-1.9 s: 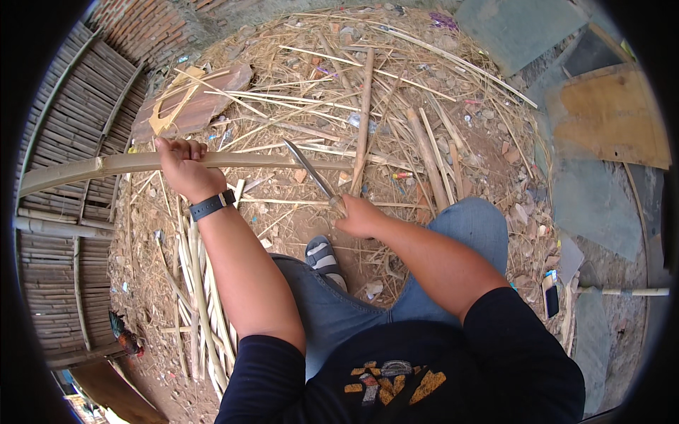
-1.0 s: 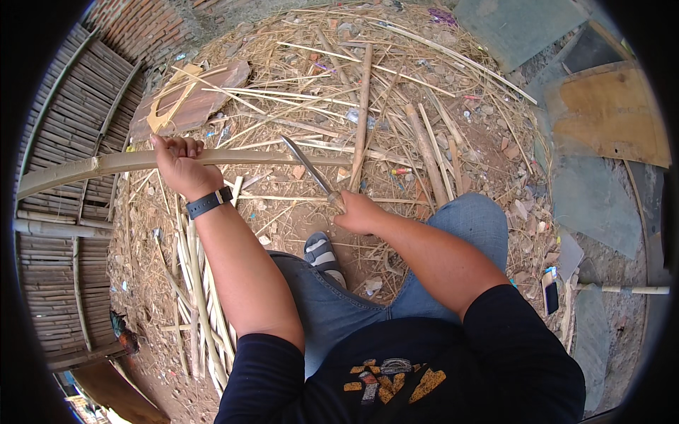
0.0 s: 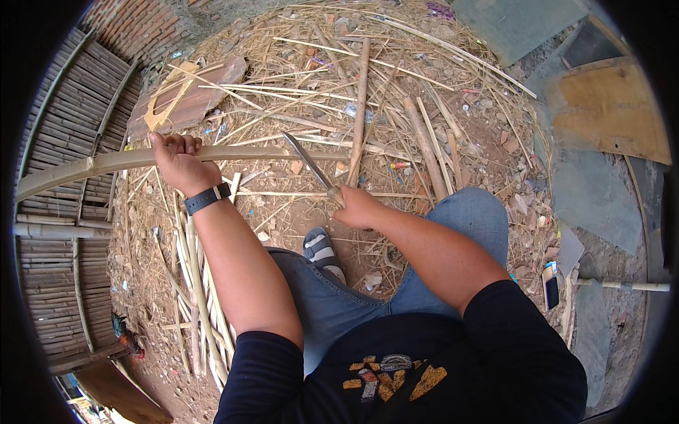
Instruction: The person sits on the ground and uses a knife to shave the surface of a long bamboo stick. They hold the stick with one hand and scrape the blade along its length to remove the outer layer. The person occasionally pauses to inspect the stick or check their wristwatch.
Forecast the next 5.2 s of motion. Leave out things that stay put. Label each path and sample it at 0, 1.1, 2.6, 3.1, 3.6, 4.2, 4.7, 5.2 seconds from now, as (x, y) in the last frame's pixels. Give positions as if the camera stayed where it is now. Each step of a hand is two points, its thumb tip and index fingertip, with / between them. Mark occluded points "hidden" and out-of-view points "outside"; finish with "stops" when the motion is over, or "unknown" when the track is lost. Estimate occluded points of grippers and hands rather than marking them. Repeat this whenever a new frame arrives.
long knife with wooden handle: (319, 174) (319, 175) (316, 169) (302, 168) (310, 167) (301, 167) (311, 167) (310, 168)
right hand: (338, 214)/(345, 199) (338, 213)/(345, 198) (338, 208)/(341, 190) (334, 209)/(333, 190) (338, 207)/(337, 190) (331, 211)/(332, 191) (335, 209)/(339, 193) (335, 210)/(339, 193)

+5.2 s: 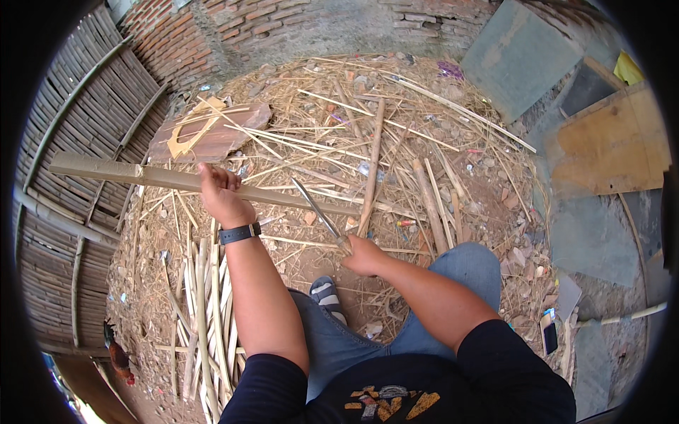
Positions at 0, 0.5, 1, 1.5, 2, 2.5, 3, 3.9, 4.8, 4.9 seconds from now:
long split bamboo stick: (253, 194) (253, 195) (256, 192) (256, 194) (255, 195) (263, 193) (222, 204) (253, 198) (257, 193) (265, 193)
long knife with wooden handle: (326, 219) (319, 219) (315, 217) (328, 219) (318, 220) (313, 217) (295, 225) (340, 230) (308, 207) (330, 197)
left hand: (198, 164)/(213, 172) (194, 167)/(211, 176) (197, 163)/(216, 173) (195, 165)/(214, 174) (193, 167)/(213, 175) (207, 157)/(222, 169) (150, 179)/(178, 165) (157, 166)/(182, 171) (186, 142)/(209, 158) (199, 137)/(220, 158)
right hand: (345, 260)/(350, 245) (344, 258)/(345, 243) (343, 258)/(342, 240) (347, 258)/(348, 245) (342, 261)/(343, 247) (339, 261)/(341, 243) (314, 269)/(326, 245) (339, 262)/(344, 255) (315, 257)/(320, 246) (324, 250)/(330, 244)

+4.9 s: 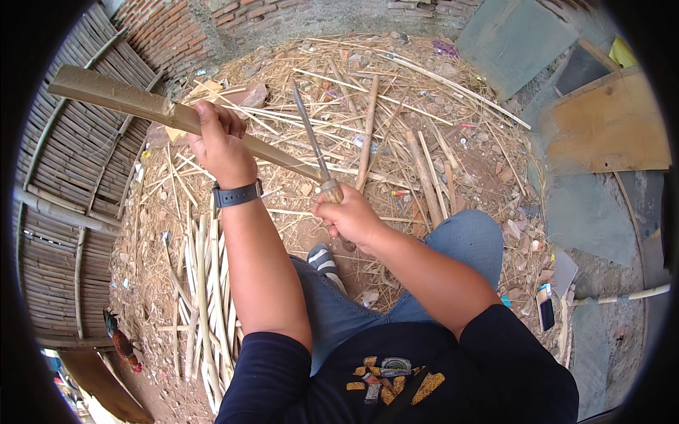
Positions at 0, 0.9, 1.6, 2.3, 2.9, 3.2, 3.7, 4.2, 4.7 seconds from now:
long split bamboo stick: (257, 148) (543, 155) (537, 166) (637, 135) (620, 76) (588, 23) outside (322, 87) (270, 124)
long knife with wooden handle: (319, 158) hidden hidden hidden hidden hidden (336, 162) (316, 166) (293, 179)
left hand: (198, 101)/(217, 119) (502, 160)/(568, 127) (533, 165)/(586, 141) (592, 113)/(619, 75) (577, 68)/(603, 37) unknown
right hand: (314, 207)/(320, 202) (400, 159)/(395, 165) (423, 157)/(418, 162) (419, 154)/(414, 157) (400, 163)/(398, 167) (378, 161)/(378, 167) (340, 192)/(345, 185) (333, 213)/(336, 200) (314, 223)/(320, 211)

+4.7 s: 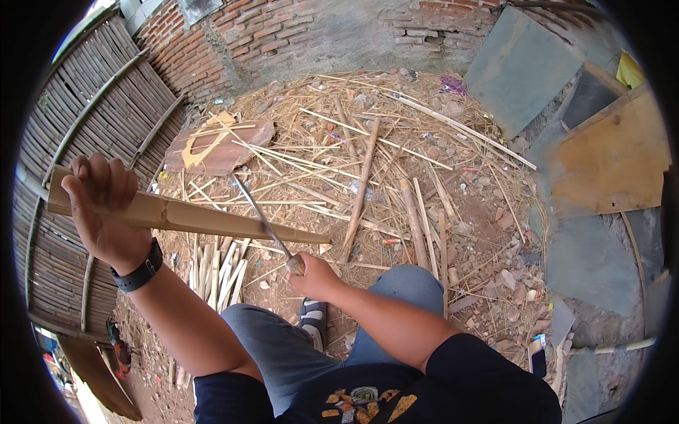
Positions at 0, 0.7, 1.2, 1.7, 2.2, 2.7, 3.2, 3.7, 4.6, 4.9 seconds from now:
long split bamboo stick: (212, 222) (186, 184) (170, 232) (208, 240) (194, 219) (196, 221) (212, 212) (214, 199) (192, 226) (218, 184)
long knife with wooden handle: (273, 234) (292, 226) (288, 240) (306, 244) (275, 231) (272, 231) (288, 225) (299, 227) (299, 206) (318, 193)
left hand: (67, 182)/(87, 174) (98, 104)/(116, 102) (56, 199)/(75, 192) (62, 179)/(87, 174) (67, 165)/(86, 164) (68, 163)/(89, 164) (78, 128)/(99, 135) (90, 105)/(109, 114) (82, 125)/(114, 115) (157, 68)/(191, 57)
right hand: (288, 276)/(298, 263) (313, 278)/(324, 265) (301, 279)/(308, 269) (321, 287)/(327, 275) (295, 278)/(301, 264) (298, 278)/(306, 262) (308, 275)/(313, 258) (307, 272)/(314, 252) (319, 260)/(328, 235) (336, 241)/(347, 219)

